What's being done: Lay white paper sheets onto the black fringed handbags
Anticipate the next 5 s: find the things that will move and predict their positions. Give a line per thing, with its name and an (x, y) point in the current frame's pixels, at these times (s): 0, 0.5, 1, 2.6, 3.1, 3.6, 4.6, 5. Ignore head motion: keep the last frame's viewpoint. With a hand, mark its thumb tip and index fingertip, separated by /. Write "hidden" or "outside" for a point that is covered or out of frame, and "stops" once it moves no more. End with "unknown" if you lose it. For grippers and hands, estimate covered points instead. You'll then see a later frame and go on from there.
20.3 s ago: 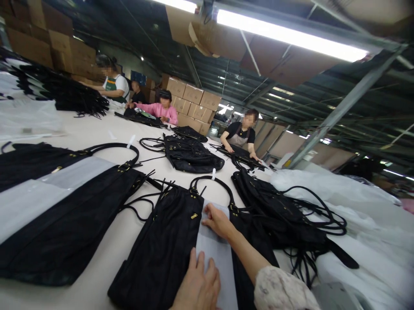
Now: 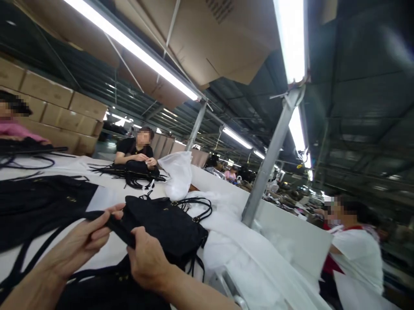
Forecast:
black fringed handbag: (110, 291) (114, 294) (116, 295) outside outside outside outside outside
small white wrapping strip: hidden hidden hidden (105, 269) (107, 212) (108, 212) (108, 212) (99, 219)
left hand: (112, 217)/(118, 210) (109, 217)/(115, 210) (112, 217)/(115, 210) (111, 215)/(110, 213) (106, 219)/(107, 213) (93, 219)/(101, 221) (86, 212)/(96, 217) (78, 212)/(86, 216)

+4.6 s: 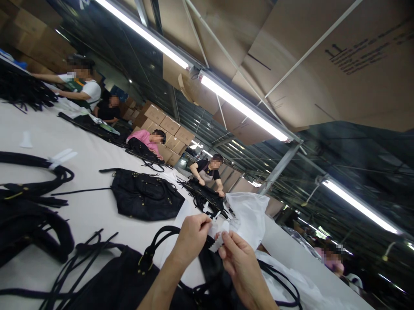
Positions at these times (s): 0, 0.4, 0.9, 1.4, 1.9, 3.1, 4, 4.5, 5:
black fringed handbag: (139, 288) (139, 286) (136, 284) (144, 289) (168, 299) outside stops
white paper sheet: (179, 222) (179, 222) (179, 222) (179, 222) (179, 222) (180, 250) hidden hidden hidden
small white wrapping strip: (218, 232) (211, 234) (209, 231) (210, 226) (216, 215) (185, 228) stops
left hand: (210, 225)/(214, 233) (206, 222)/(210, 228) (203, 225)/(209, 228) (204, 225)/(211, 230) (191, 218)/(201, 220) (164, 215)/(170, 213) unknown
right hand: (221, 233)/(219, 244) (211, 229)/(209, 239) (210, 223)/(210, 230) (213, 217)/(215, 223) (222, 208)/(223, 211) (192, 226)/(192, 230) unknown

